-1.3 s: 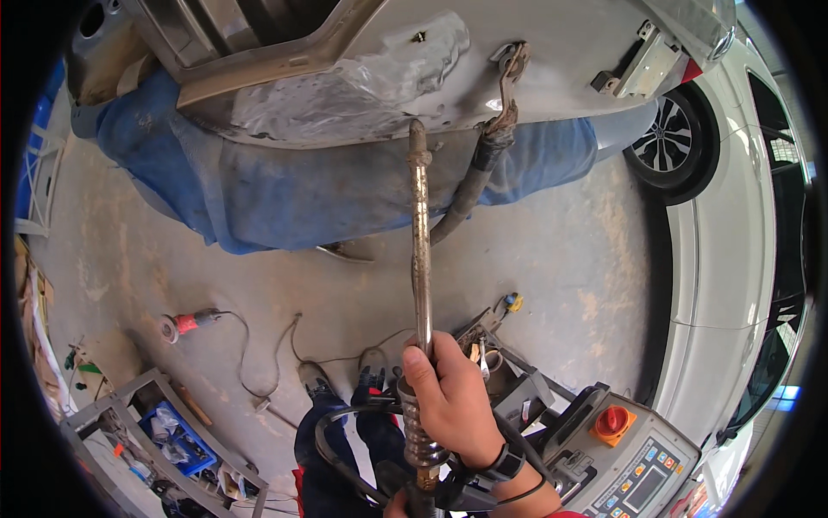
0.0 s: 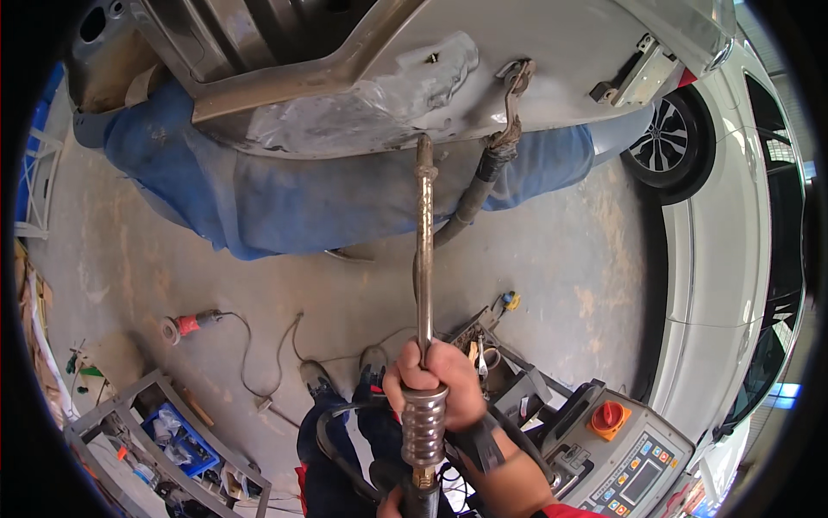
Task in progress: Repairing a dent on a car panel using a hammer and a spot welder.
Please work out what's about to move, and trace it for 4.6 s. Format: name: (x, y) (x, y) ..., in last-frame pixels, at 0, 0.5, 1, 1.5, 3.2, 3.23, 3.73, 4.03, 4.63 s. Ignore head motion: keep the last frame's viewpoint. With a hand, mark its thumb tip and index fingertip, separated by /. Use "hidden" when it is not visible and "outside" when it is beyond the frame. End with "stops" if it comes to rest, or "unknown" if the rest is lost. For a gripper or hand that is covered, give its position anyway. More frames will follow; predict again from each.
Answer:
spot welder gun with steel slide hammer: (426, 332) (411, 335) (418, 331) (416, 323) (400, 322) (402, 322) (415, 387) (384, 345) (384, 332)
left hand: (400, 488)/(418, 483) (390, 491)/(407, 486) (392, 488)/(410, 484) (392, 488)/(410, 484) (377, 489)/(393, 487) (378, 489)/(394, 486) (376, 505)/(394, 504) (371, 491)/(392, 491) (376, 487)/(394, 487)
right hand: (441, 345)/(418, 362) (400, 354)/(394, 374) (407, 347)/(405, 369) (399, 336)/(395, 332) (386, 342)/(389, 335) (388, 342)/(390, 334) (395, 406)/(394, 397) (387, 367)/(385, 363) (384, 350)/(380, 347)

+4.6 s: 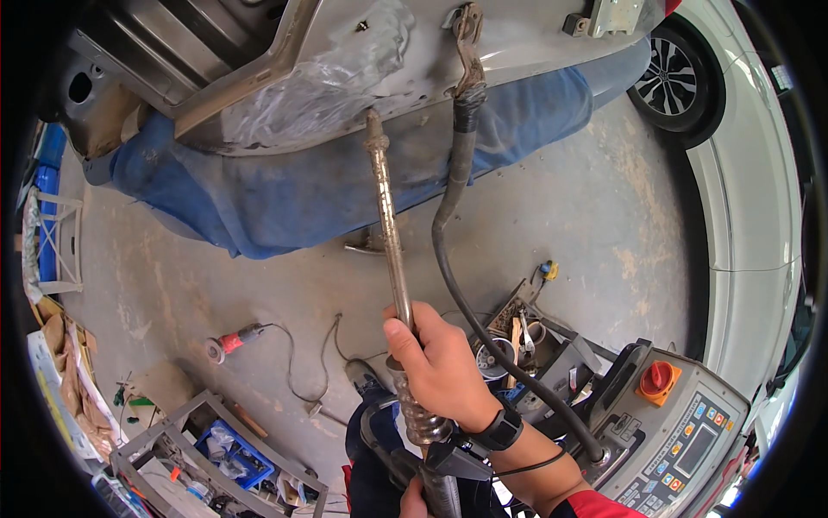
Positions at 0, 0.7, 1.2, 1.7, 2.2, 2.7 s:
right hand: (389, 324)/(390, 324) (389, 316)/(390, 307) (399, 348)/(399, 336) (393, 333)/(392, 325) stops

